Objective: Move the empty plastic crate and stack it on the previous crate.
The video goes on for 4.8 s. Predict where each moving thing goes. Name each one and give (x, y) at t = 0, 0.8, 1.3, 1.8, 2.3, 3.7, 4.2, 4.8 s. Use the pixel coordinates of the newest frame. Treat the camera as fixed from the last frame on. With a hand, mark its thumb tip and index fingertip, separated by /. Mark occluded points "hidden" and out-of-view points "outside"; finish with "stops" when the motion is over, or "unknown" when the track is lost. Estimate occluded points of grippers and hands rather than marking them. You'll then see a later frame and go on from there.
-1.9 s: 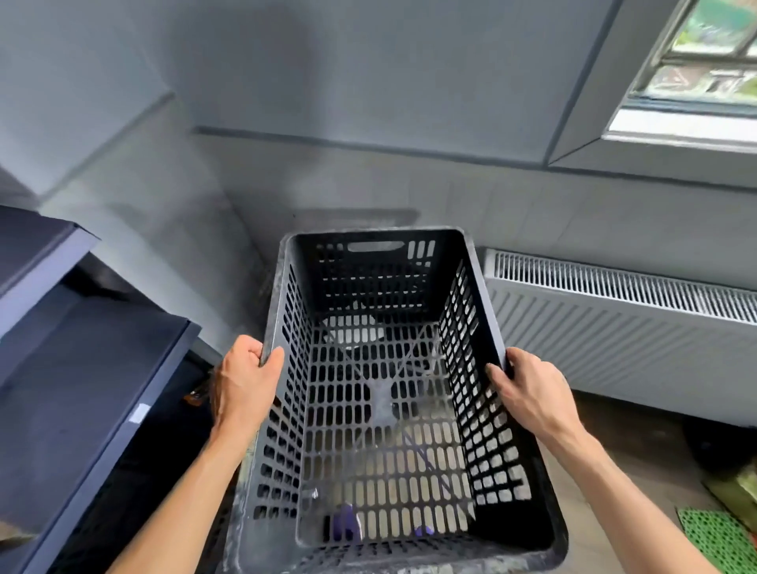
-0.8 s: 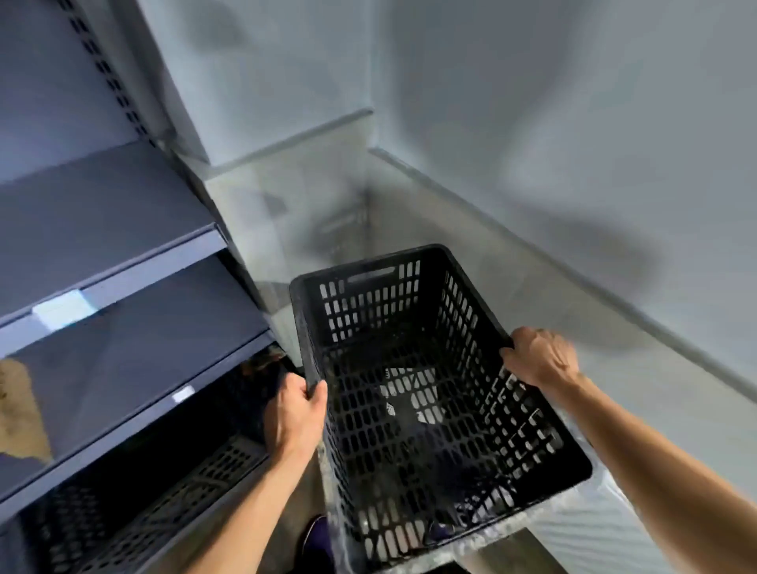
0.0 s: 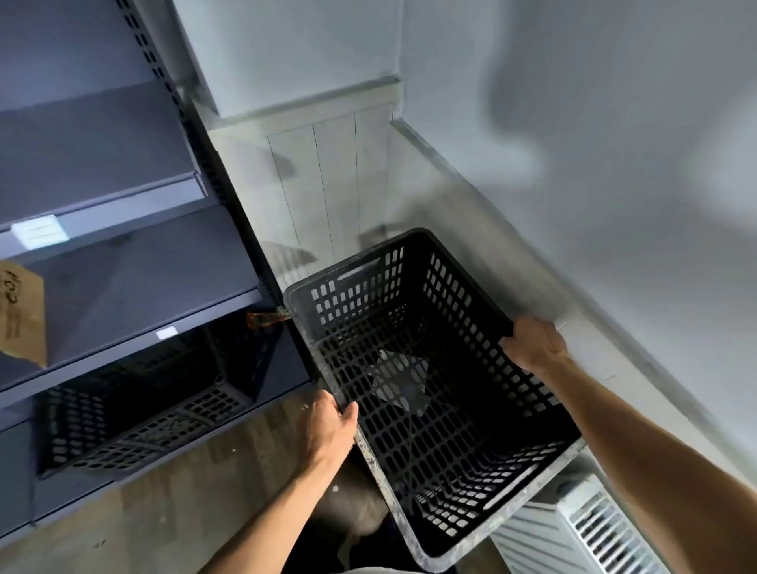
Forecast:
black plastic crate with worn rounded rim: (426, 391) (431, 392) (441, 385) (435, 387) (426, 374) (409, 358) stops
left hand: (356, 402)/(337, 412) (358, 400)/(339, 395) (358, 392)/(336, 385) (360, 392)/(329, 383) (376, 410)/(372, 395) (323, 357)/(334, 346) (318, 348)/(335, 342) (322, 339)/(318, 323)
right hand: (513, 344)/(517, 352) (512, 344)/(516, 321) (520, 337)/(523, 336) (505, 349)/(511, 319) (431, 410)/(429, 399) (390, 476)/(403, 473) (384, 464)/(401, 463) (390, 470)/(403, 470)

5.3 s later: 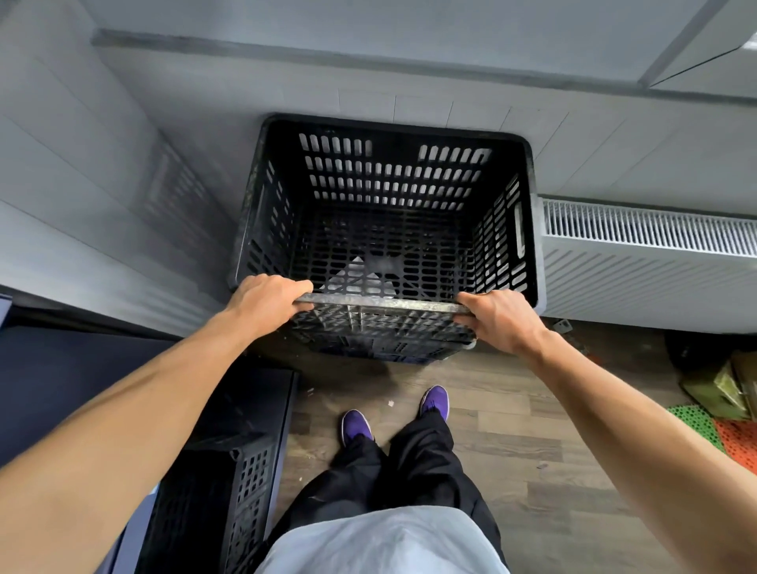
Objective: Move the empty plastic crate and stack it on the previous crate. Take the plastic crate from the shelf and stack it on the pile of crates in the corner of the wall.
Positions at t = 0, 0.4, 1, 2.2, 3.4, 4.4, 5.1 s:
black plastic crate with worn rounded rim: (388, 231) (386, 237) (385, 236) (380, 234) (382, 249) (387, 218) (387, 218)
left hand: (314, 300)/(304, 290) (306, 299)/(299, 293) (311, 303)/(306, 295) (310, 304)/(294, 305) (320, 334)/(309, 289) outside outside
right hand: (457, 314)/(464, 300) (450, 324)/(461, 314) (433, 319)/(445, 312) (440, 314)/(447, 314) (414, 335)/(403, 297) outside/(286, 558) outside

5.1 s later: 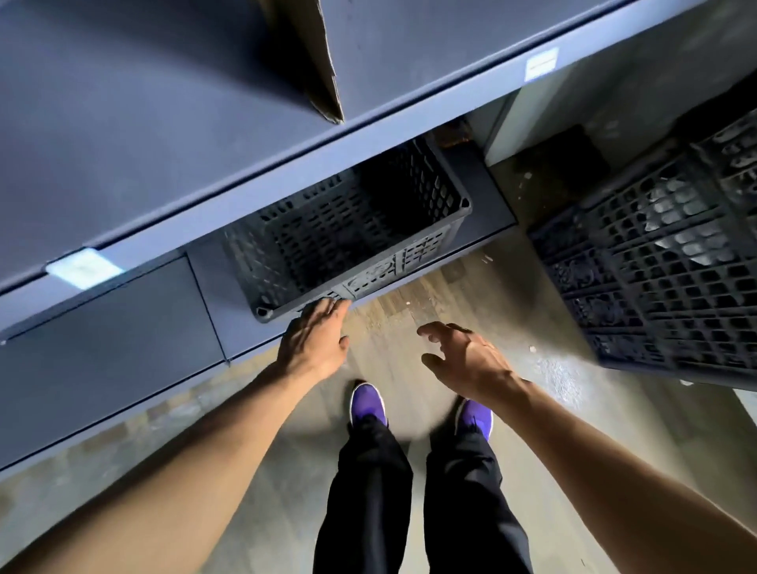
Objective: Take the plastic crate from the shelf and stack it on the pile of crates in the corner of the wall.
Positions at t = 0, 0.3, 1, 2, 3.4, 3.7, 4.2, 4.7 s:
dark gray plastic crate with corner sockets: (345, 231) (332, 211) (370, 253) (390, 255) (556, 341) (615, 332) outside outside
left hand: (348, 333)/(346, 295) (357, 302)/(348, 259) (416, 328)/(414, 311) (289, 316)/(265, 306) (434, 400)/(387, 330) (564, 534)/(492, 358) unknown
right hand: (424, 356)/(419, 327) (413, 331)/(412, 314) (415, 295)/(420, 306) (414, 309)/(419, 305) outside outside unknown

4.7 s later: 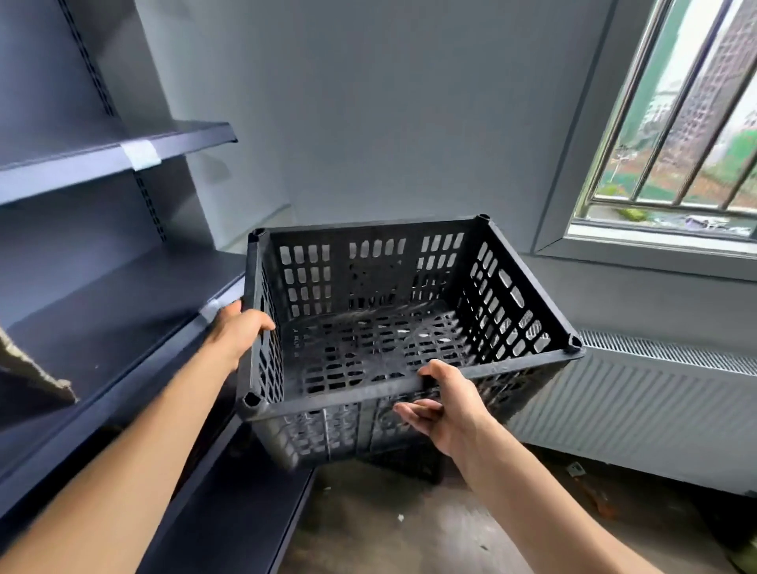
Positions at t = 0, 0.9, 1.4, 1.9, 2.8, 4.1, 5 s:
dark gray plastic crate with corner sockets: (396, 337) (393, 254) (395, 244) (389, 241) (397, 252) (401, 252) (404, 250)
left hand: (275, 323)/(256, 311) (315, 231)/(312, 224) (330, 222)/(329, 220) (337, 218)/(339, 216) (337, 210)/(327, 218) (340, 214)/(332, 221) (342, 212)/(332, 222)
right hand: (417, 376)/(416, 381) (400, 272)/(404, 279) (394, 253)/(394, 259) (393, 240)/(390, 257) (476, 231)/(479, 226) (494, 232)/(499, 215) (490, 236)/(498, 212)

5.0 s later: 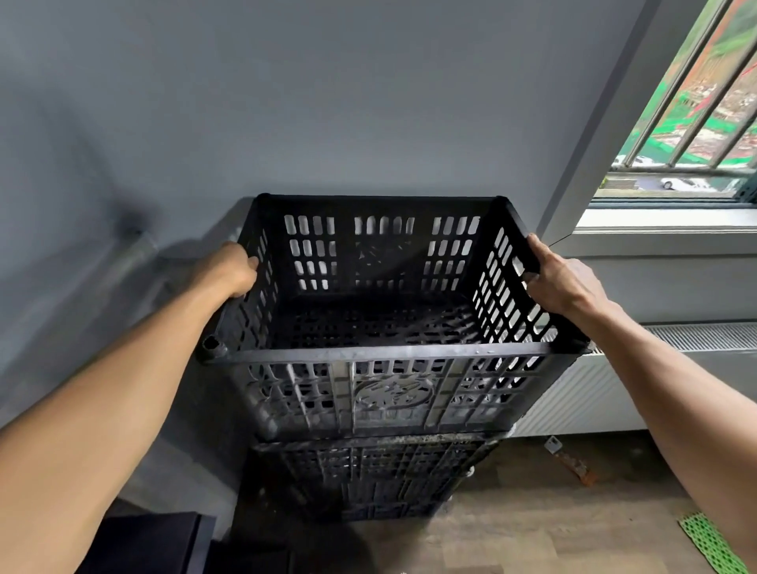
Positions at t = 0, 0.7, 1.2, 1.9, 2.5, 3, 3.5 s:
dark gray plastic crate with corner sockets: (388, 317) (380, 319) (380, 321) (380, 323) (380, 320) (381, 325) (380, 331)
left hand: (253, 257)/(237, 278) (243, 266)/(223, 278) (243, 260)/(222, 274) (242, 256)/(229, 272) (239, 256)/(218, 249) (243, 264)/(223, 236) (258, 273)/(241, 251)
right hand: (530, 278)/(531, 232) (520, 279)/(522, 235) (525, 289)/(529, 240) (526, 289)/(530, 243) (527, 287)/(529, 242) (526, 288)/(530, 241) (534, 299)/(533, 278)

